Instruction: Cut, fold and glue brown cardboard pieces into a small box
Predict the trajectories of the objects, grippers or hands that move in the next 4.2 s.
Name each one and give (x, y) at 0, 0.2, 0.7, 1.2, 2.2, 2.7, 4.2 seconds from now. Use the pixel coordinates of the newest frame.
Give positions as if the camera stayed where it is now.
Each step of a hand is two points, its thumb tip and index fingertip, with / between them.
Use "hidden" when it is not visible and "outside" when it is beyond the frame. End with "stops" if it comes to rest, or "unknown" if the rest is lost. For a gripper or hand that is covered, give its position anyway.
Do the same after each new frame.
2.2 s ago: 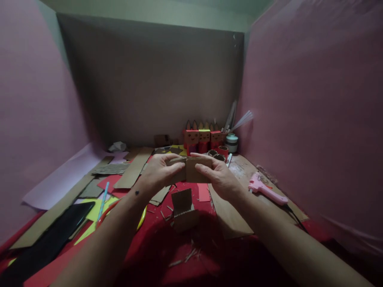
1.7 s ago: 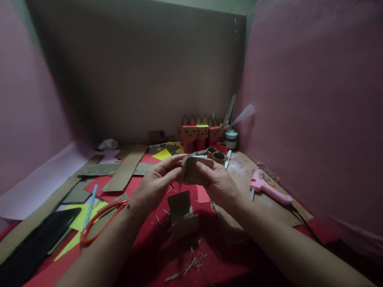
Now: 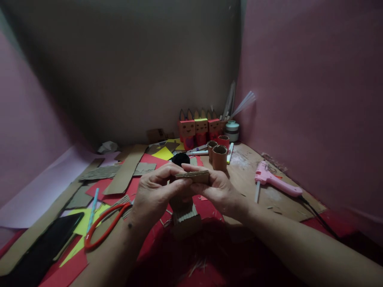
long folded brown cardboard strip: (193, 176) (192, 173) (189, 176) (191, 174) (196, 174) (187, 180) (196, 184)
red and yellow handled scissors: (118, 217) (118, 217) (118, 217) (118, 217) (128, 217) hidden (159, 220)
left hand: (190, 179)/(189, 179) (188, 175)/(184, 176) (187, 173)/(186, 173) (190, 173)/(183, 178) (135, 210)/(132, 205) unknown
right hand: (188, 187)/(181, 165) (187, 187)/(183, 172) (189, 176)/(182, 177) (190, 178)/(186, 171) (197, 177)/(193, 169) (194, 185)/(182, 170) (193, 184)/(192, 176)

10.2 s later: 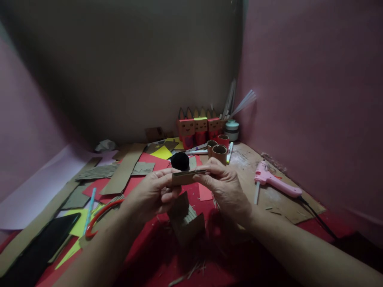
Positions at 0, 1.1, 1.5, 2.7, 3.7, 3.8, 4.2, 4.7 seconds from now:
long folded brown cardboard strip: (189, 176) (191, 182) (182, 178) (181, 177) (171, 169) (171, 169) (170, 172) (186, 189)
left hand: (184, 174)/(183, 180) (189, 189)/(193, 188) (182, 176)/(183, 174) (170, 170)/(175, 172) (160, 162)/(163, 159) (159, 162)/(161, 160) (154, 157)/(162, 156) (174, 167)/(181, 163)
right hand: (192, 176)/(192, 172) (191, 184)/(192, 184) (192, 180)/(187, 163) (199, 184)/(194, 162) (196, 188)/(195, 157) (195, 187)/(196, 154) (197, 183)/(195, 168) (199, 194)/(186, 185)

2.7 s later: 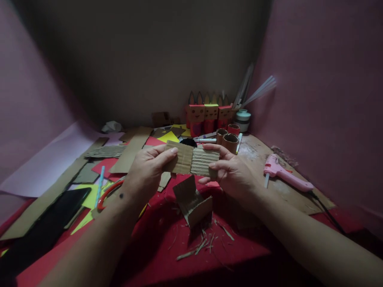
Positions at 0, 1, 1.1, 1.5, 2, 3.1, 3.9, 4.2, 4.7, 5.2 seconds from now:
long folded brown cardboard strip: (191, 160) (181, 152) (181, 152) (181, 155) (197, 172) (201, 170) (196, 163) (195, 159) (192, 156) (193, 151)
left hand: (181, 152)/(185, 156) (171, 144)/(173, 141) (170, 144)/(171, 142) (164, 138)/(172, 138) (186, 149)/(192, 147) (200, 167)/(199, 158) (196, 165)/(194, 159) (191, 164)/(190, 153) (191, 167)/(193, 159) (193, 176)/(195, 169)
right hand: (210, 169)/(206, 147) (206, 172)/(205, 142) (206, 171)/(207, 140) (207, 168)/(206, 153) (210, 178)/(196, 169) (210, 168)/(202, 154) (220, 169)/(206, 166) (212, 169)/(199, 164) (211, 168)/(204, 174) (210, 157)/(213, 169)

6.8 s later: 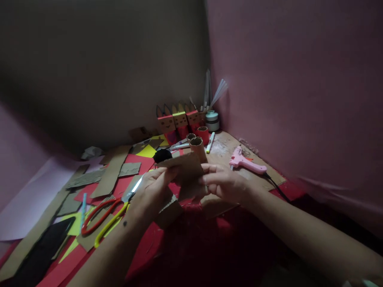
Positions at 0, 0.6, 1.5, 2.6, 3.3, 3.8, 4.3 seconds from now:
long folded brown cardboard strip: (186, 172) (205, 193) (209, 191) stops
U-shaped brown cardboard piece: (168, 212) (168, 212) (168, 212) (197, 173) (196, 185) (190, 191) (197, 190)
right hand: (197, 180)/(189, 174) (213, 190)/(207, 192) (215, 187)/(208, 192) (212, 172)/(209, 161) (224, 187)/(215, 185) (233, 193)/(231, 199) (226, 190)/(217, 192)

